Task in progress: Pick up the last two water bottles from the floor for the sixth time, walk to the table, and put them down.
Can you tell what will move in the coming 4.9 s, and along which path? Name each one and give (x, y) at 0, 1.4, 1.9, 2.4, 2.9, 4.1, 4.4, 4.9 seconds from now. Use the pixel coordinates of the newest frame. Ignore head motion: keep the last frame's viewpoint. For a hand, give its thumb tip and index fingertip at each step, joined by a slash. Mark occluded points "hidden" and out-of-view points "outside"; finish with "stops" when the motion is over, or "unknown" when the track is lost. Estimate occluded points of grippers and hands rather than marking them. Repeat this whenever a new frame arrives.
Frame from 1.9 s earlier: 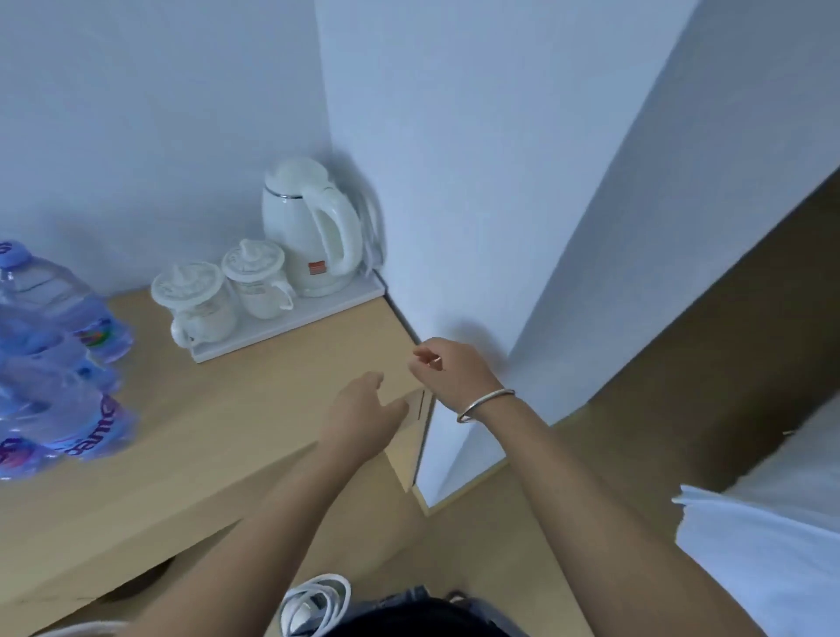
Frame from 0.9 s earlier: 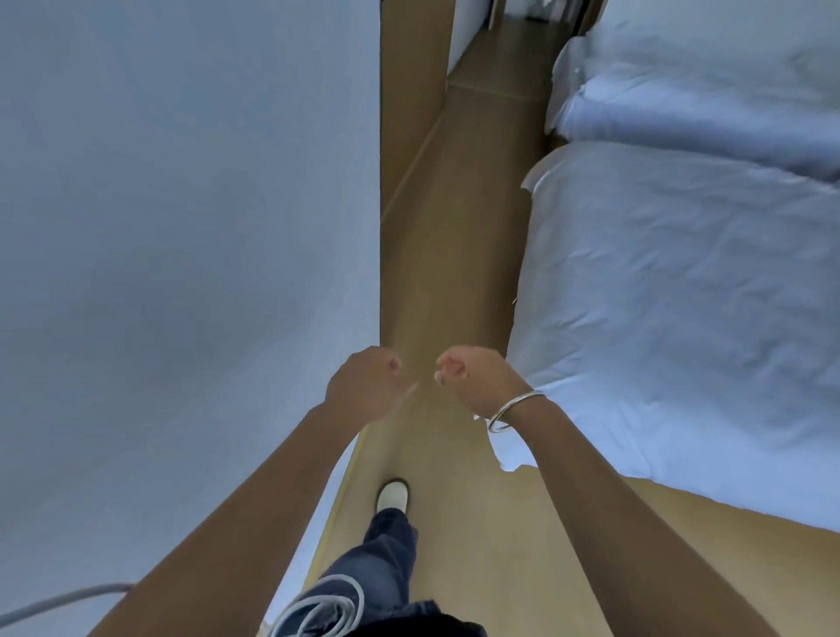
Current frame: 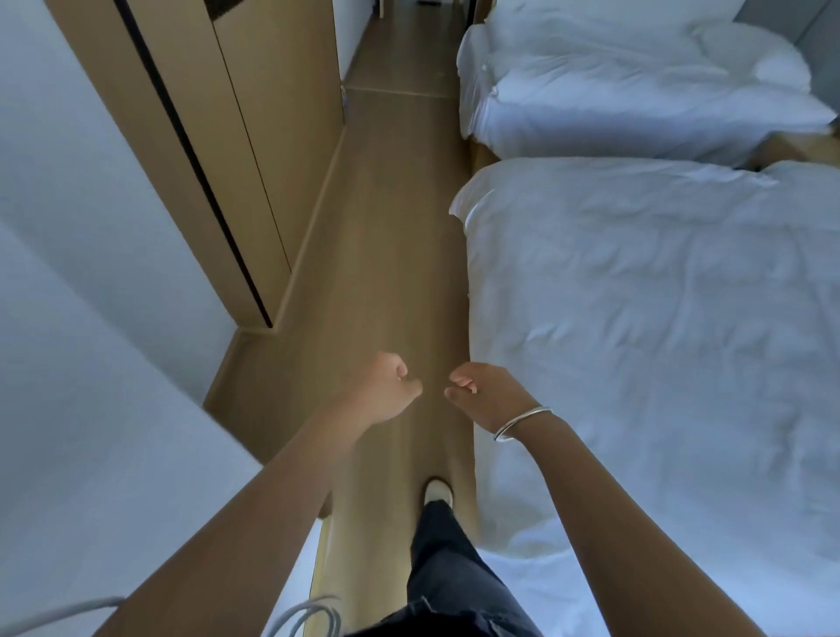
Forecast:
left hand: (418, 376)/(405, 368) (404, 107)/(396, 111) (425, 59)/(417, 63) (408, 43)/(402, 48) (397, 27)/(393, 26) outside outside outside
right hand: (452, 387)/(456, 388) (434, 111)/(435, 117) (442, 65)/(442, 71) (424, 46)/(424, 52) (413, 31)/(414, 37) outside/(395, 5) outside/(390, 4) outside

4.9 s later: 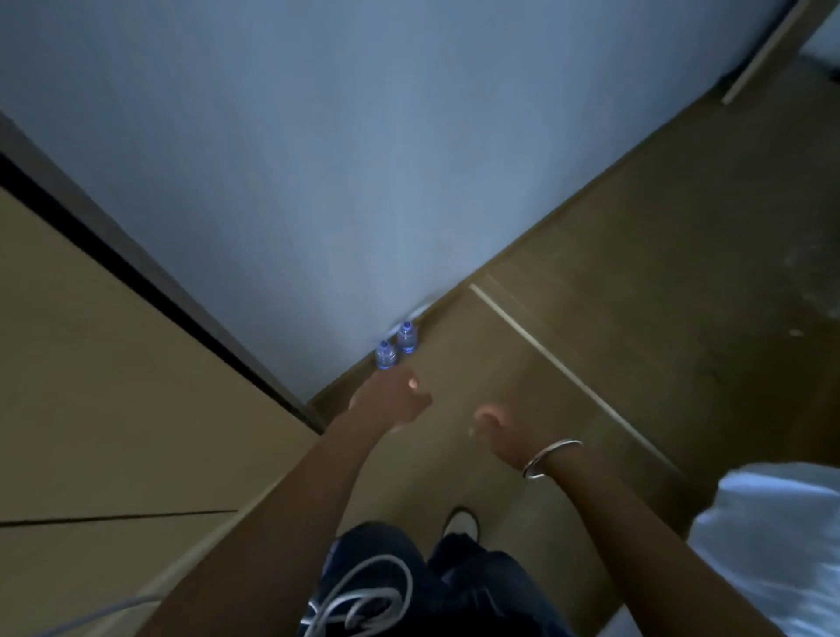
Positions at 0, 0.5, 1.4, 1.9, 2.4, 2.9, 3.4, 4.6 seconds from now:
clear water bottle with purple cap: (385, 355) (385, 355) (385, 355) (385, 355) (388, 355) (410, 370) (390, 375) outside
clear water bottle with purple cap: (407, 338) (407, 338) (407, 338) (407, 338) (409, 337) (432, 340) (408, 329) outside
left hand: (425, 390)/(418, 391) (413, 319)/(407, 322) (422, 345)/(412, 355) (392, 357)/(373, 360) (395, 346)/(383, 343) (414, 351)/(397, 351) (394, 350)/(387, 367) outside
right hand: (475, 424)/(485, 429) (463, 323)/(463, 323) (449, 323)/(450, 327) (414, 337)/(413, 329) (403, 338)/(403, 331) (427, 340)/(421, 329) (407, 334)/(387, 319) outside

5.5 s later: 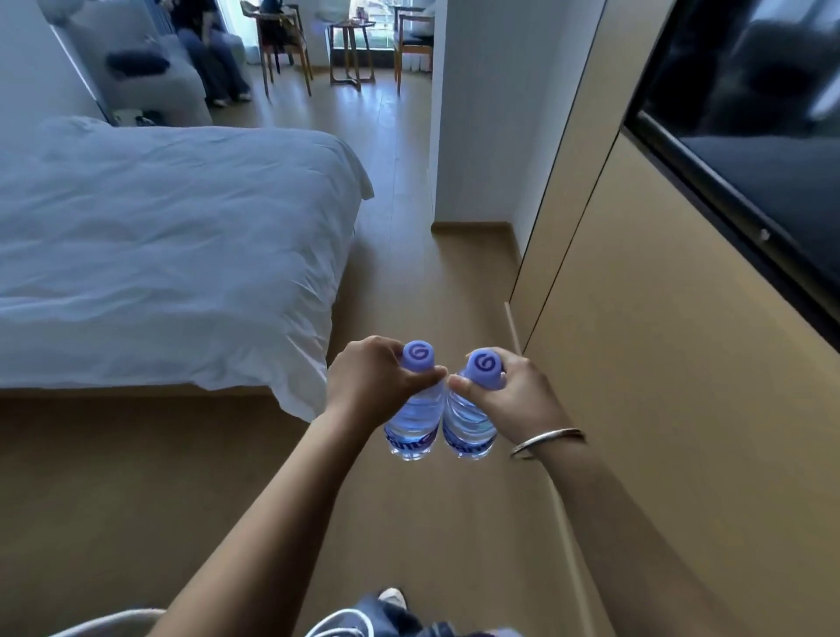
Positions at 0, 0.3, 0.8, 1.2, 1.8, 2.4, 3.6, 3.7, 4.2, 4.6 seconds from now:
clear water bottle with purple cap: (413, 405) (406, 310) (437, 192) (435, 160) (406, 96) (399, 72) (365, 34) (368, 35) (384, 14) (397, 9)
clear water bottle with purple cap: (472, 406) (450, 309) (466, 188) (461, 155) (424, 95) (415, 66) (378, 32) (380, 31) (395, 12) (405, 8)
left hand: (444, 364)/(413, 374) (431, 284)/(413, 292) (449, 178)/(439, 185) (446, 147)/(437, 154) (416, 90)/(410, 93) (405, 66)/(401, 72) (371, 30)/(368, 34) (373, 31)/(371, 35) (388, 12)/(386, 14) (402, 6)/(399, 10)
right hand: (446, 377)/(463, 372) (431, 288)/(445, 287) (450, 182)/(459, 183) (447, 150)/(453, 151) (417, 92)/(422, 93) (407, 63)/(412, 66) (376, 30)/(379, 32) (377, 28)/(381, 31) (393, 12)/(396, 12) (404, 7)/(408, 10)

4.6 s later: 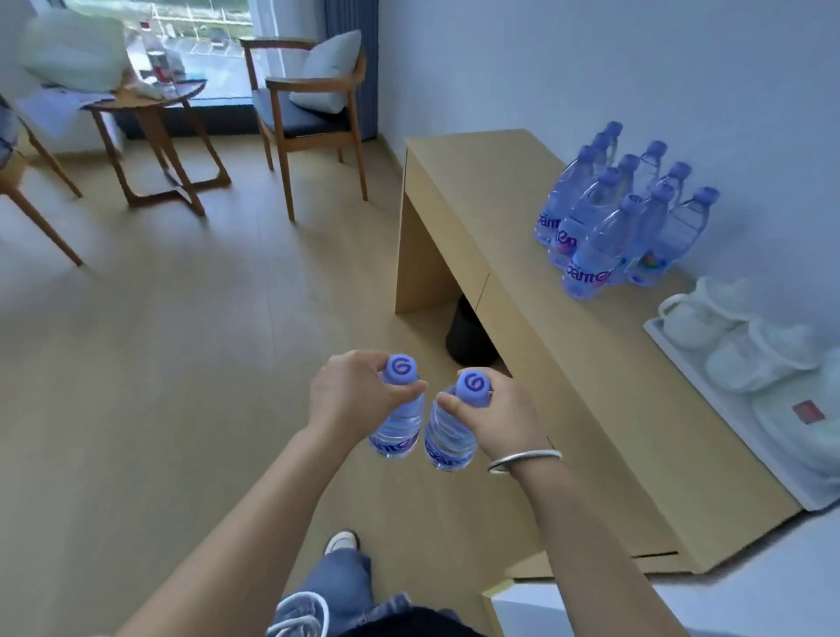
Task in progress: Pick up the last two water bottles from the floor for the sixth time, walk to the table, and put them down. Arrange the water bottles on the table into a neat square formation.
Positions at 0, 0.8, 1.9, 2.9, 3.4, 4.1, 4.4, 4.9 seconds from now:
clear water bottle with purple cap: (398, 411) (469, 177) (526, 130) (536, 122) (538, 57) (532, 100) stops
clear water bottle with purple cap: (455, 424) (502, 174) (539, 143) (548, 142) hidden hidden hidden hidden
left hand: (421, 380)/(400, 384) (493, 157)/(467, 163) (555, 133)/(541, 120) (505, 169)/(529, 165) (512, 99)/(524, 96) (520, 132)/(524, 123) (522, 136)/(526, 124) (524, 126)/(521, 125)
right hand: (438, 394)/(454, 392) (499, 159)/(515, 178) (558, 139)/(559, 148) (543, 113)/(559, 116) (538, 32)/(554, 24) (523, 86)/(539, 75) (524, 89)/(543, 79) (525, 90)/(552, 90)

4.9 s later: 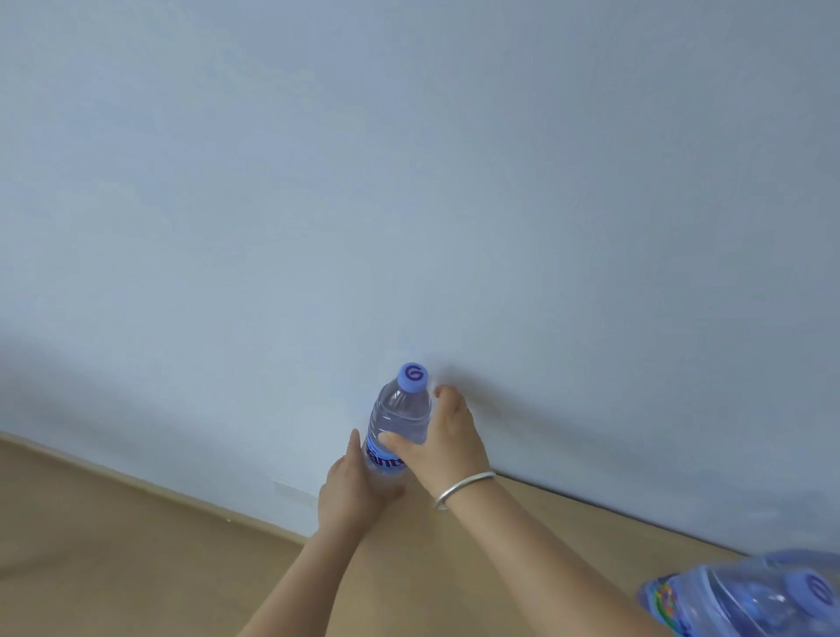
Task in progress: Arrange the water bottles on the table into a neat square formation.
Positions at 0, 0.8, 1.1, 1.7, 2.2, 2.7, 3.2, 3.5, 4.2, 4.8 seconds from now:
clear water bottle with purple cap: hidden outside outside outside outside (536, 610) (396, 526) (366, 497) (371, 478) (374, 471)
left hand: (409, 471)/(378, 447) outside/(676, 631) outside outside outside outside/(468, 607) (390, 607)/(368, 518) (369, 560)/(355, 504) (377, 531)/(361, 485) (422, 624)/(376, 554)
right hand: (382, 429)/(428, 390) outside outside outside (818, 623)/outside (517, 563)/(528, 494) (364, 528)/(412, 468) (334, 501)/(386, 463) (345, 483)/(386, 437) (556, 557)/(576, 514)

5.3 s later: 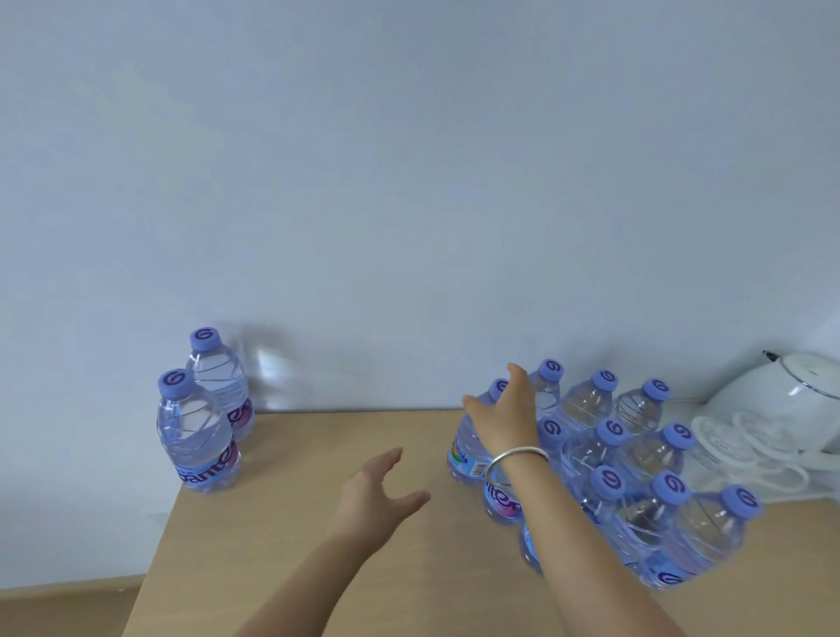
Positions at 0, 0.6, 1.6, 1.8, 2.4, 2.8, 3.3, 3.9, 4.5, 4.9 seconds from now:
clear water bottle with purple cap: (475, 437) (417, 427) (340, 413) (313, 428) (174, 506) (177, 488) stops
clear water bottle with purple cap: (517, 475) (517, 475) (517, 475) (517, 475) (517, 475) (517, 475) (517, 475) (517, 475) (517, 475) (466, 453)
left hand: (427, 492)/(396, 445) (401, 503)/(370, 433) (354, 501)/(341, 469) (328, 521)/(315, 476) (216, 571)/(184, 535) (210, 544)/(183, 521) (213, 539)/(185, 512) (352, 570)/(331, 515) (464, 529)/(451, 474) (430, 516)/(414, 453)
right hand: (470, 395)/(505, 363) (434, 378)/(437, 354) (327, 365)/(343, 338) (298, 390)/(312, 356) (121, 531)/(165, 452) (124, 516)/(159, 453) (134, 515)/(168, 444) (408, 429)/(424, 395) (518, 430)/(551, 419) (491, 394)/(499, 410)

